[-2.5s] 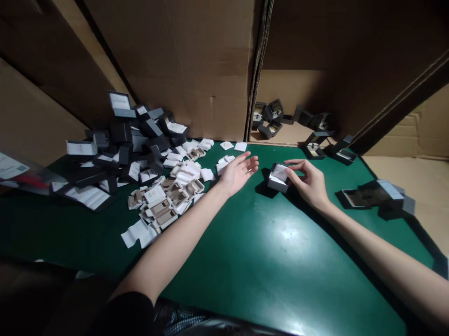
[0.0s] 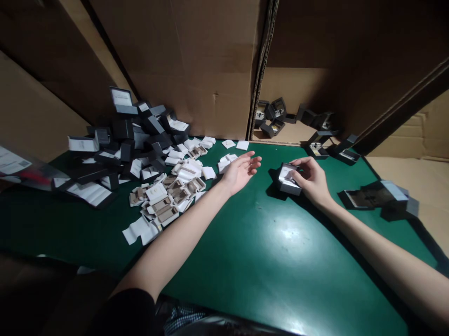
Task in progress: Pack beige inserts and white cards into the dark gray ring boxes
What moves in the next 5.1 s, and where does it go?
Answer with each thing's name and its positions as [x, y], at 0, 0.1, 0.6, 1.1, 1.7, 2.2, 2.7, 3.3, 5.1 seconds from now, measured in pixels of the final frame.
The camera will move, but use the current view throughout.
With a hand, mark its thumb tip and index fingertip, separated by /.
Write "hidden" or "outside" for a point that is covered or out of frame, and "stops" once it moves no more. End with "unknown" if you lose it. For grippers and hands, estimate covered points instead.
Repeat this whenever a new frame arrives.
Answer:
dark gray ring box: [289, 180] [289, 181] [285, 185] [278, 191] [277, 191] [277, 193] [276, 191] [271, 184] [83, 132]
left hand: [250, 160]/[254, 154] [251, 160]/[254, 155] [273, 176]/[275, 166] [274, 187]/[268, 189] [273, 184]/[271, 185] [273, 183]/[271, 184] [271, 184]/[271, 184] [267, 178]/[271, 172] [112, 135]/[73, 129]
right hand: [290, 172]/[294, 166] [288, 174]/[291, 165] [289, 176]/[291, 171] [282, 185]/[281, 176] [282, 184]/[280, 181] [284, 184]/[280, 181] [282, 186]/[279, 178] [281, 185]/[281, 172] [283, 175]/[280, 178]

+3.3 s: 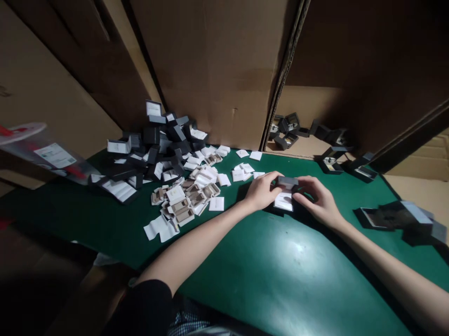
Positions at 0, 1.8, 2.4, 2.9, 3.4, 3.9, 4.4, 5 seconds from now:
dark gray ring box: [285, 194] [130, 137] [129, 143] stops
pile of beige inserts and white cards: [187, 195] [187, 195] [187, 195] [187, 195] [187, 195] [201, 191] [206, 191] [212, 194]
left hand: [281, 187]/[285, 182] [144, 139]/[114, 132] [143, 137]/[99, 143] [146, 124]/[103, 106] [206, 150]/[207, 145] [233, 165]/[226, 154] [227, 161]/[215, 156] [259, 172]/[253, 156]
right hand: [295, 195]/[296, 183] [298, 186]/[294, 189] [298, 187]/[295, 190] [298, 187]/[294, 189] [297, 188]/[293, 190] [295, 189]/[292, 191] [294, 191]/[290, 193] [293, 192]/[289, 194]

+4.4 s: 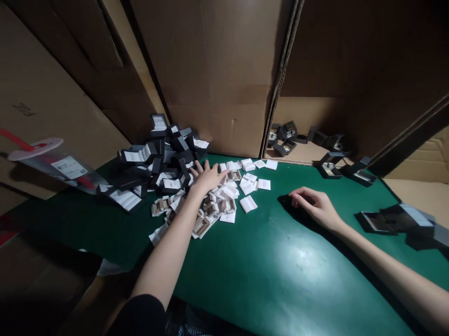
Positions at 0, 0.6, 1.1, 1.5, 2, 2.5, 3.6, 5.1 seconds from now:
dark gray ring box: [330, 166] [330, 166] [330, 166] [330, 166] [331, 162] [309, 183] [312, 178] [311, 185]
white card: hidden hidden hidden hidden hidden [287, 188] [296, 189] [317, 192]
pile of beige inserts and white cards: [208, 198] [215, 201] [216, 202] [233, 205] [238, 189] [235, 181] stops
left hand: [228, 169]/[217, 164] [259, 178]/[253, 163] [178, 217]/[176, 202] [222, 228]/[213, 202] [279, 239]/[287, 235] [280, 202]/[286, 198] [289, 191]/[300, 187] [301, 201]/[302, 200]
right hand: [294, 196]/[290, 199] [293, 198]/[289, 200] [293, 199]/[290, 200] [321, 179]/[316, 178] [324, 176]/[323, 173] [297, 203]/[289, 196] [320, 193]/[311, 194] [324, 192]/[325, 187]

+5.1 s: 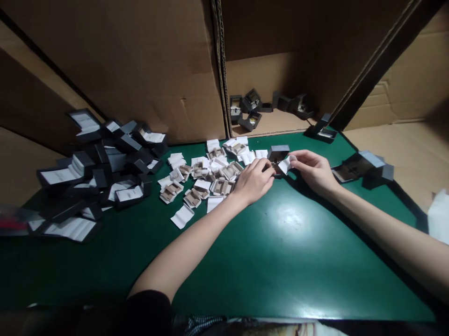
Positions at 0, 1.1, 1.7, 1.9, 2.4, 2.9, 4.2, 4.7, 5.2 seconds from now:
right hand: [291, 163]/[292, 157] [291, 171]/[298, 165] [291, 167]/[285, 166] [288, 169]/[285, 168] [287, 171]/[280, 172] [291, 171]/[277, 173] [294, 175]/[278, 175] [290, 174]/[275, 172] [289, 172]/[276, 171]

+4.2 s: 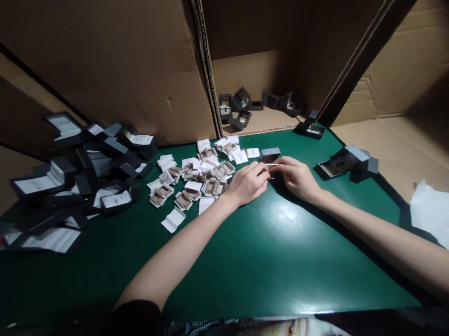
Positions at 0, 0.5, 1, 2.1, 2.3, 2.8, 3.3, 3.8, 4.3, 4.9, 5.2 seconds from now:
dark gray ring box: [270, 161] [270, 160] [270, 160] [270, 160] [266, 162] [252, 180] [241, 188] [242, 189] stops
white card: [272, 165] [270, 165] [269, 162] [265, 167] [264, 168] [252, 178] [241, 189] stops
left hand: [265, 180]/[268, 180] [266, 179]/[268, 179] [265, 179]/[267, 179] [263, 175]/[266, 171] [262, 174]/[261, 155] [248, 179]/[251, 168] [233, 182]/[242, 172] [238, 184]/[244, 168] [237, 184]/[245, 173] [238, 184]/[245, 175] [238, 185]/[245, 179]
right hand: [284, 173]/[269, 174] [280, 172]/[265, 170] [279, 170]/[267, 170] [279, 175]/[266, 175] [277, 176]/[264, 178] [266, 191]/[250, 191] [256, 161]/[247, 161] [242, 164]/[239, 159] [252, 153]/[249, 150] [241, 164]/[239, 162] [234, 158]/[229, 148]

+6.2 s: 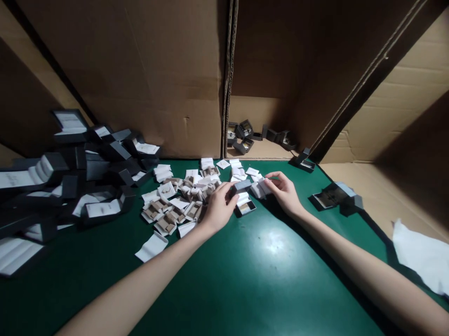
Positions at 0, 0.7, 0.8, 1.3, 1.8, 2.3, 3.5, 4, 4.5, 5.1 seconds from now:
dark gray ring box: [244, 198] [239, 196] [240, 197] [240, 197] [238, 196] [241, 198] [231, 226] stops
beige insert with white flaps: [261, 189] [257, 188] [257, 188] [255, 190] [248, 201] [244, 205] [232, 242] [232, 244] [231, 245] [228, 246]
left hand: [237, 196]/[239, 185] [234, 195]/[235, 185] [234, 194]/[235, 185] [234, 195]/[236, 186] [234, 196]/[237, 187] [233, 201]/[238, 192] [221, 227]/[230, 215] [222, 229]/[228, 218] [221, 228]/[232, 216] [224, 226]/[231, 215]
right hand: [267, 180]/[268, 180] [257, 191]/[259, 187] [256, 193]/[257, 187] [256, 196]/[257, 188] [254, 208]/[249, 199] [250, 213]/[243, 207] [236, 252]/[229, 246] [234, 256]/[225, 240] stops

